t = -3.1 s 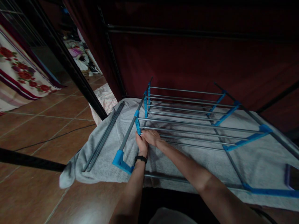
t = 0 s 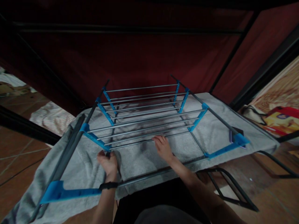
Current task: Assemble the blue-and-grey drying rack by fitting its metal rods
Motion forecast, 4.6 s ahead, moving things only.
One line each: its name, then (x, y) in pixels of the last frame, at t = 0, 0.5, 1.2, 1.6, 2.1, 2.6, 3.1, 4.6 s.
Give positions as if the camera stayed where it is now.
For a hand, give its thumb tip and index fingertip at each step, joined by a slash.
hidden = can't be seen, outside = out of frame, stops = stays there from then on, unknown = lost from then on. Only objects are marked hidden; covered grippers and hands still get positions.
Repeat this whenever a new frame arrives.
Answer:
left hand: (112, 153)/(107, 151) (143, 145)/(144, 141) (157, 139)/(156, 138) stops
right hand: (156, 143)/(152, 140) (193, 137)/(194, 133) (190, 134)/(192, 133) stops

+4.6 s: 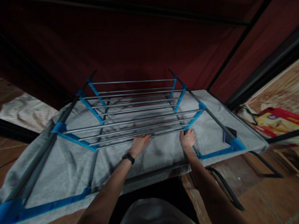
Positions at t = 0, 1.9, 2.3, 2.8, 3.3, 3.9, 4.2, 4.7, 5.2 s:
blue-and-grey drying rack: (141, 125) (146, 126) (146, 127) (146, 126) (147, 125) (144, 124) stops
left hand: (150, 139)/(151, 136) (97, 150)/(97, 151) stops

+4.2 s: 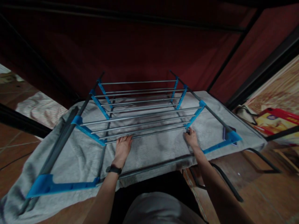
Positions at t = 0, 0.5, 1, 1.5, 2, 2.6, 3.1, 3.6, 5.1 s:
left hand: (131, 141)/(133, 137) (133, 139)/(134, 137) (133, 139)/(134, 138) (135, 140)/(134, 138) (134, 141)/(135, 138) (132, 141)/(136, 137) (132, 141)/(135, 137) (132, 142)/(135, 137) (125, 181)/(126, 177)
right hand: (187, 134)/(189, 128) (188, 134)/(189, 128) (186, 134)/(190, 128) (186, 135)/(190, 128) (186, 135)/(190, 128) (186, 135)/(190, 129) (182, 138)/(184, 132) (173, 142)/(174, 136) (165, 155)/(164, 152)

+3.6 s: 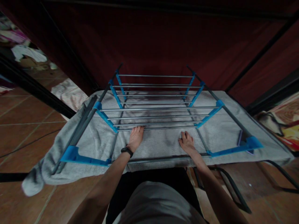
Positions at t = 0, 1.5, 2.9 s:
left hand: (141, 132)/(144, 129) (132, 166)/(133, 162) (131, 126)/(131, 125)
right hand: (181, 139)/(182, 133) (172, 150)/(170, 147) (180, 123)/(179, 122)

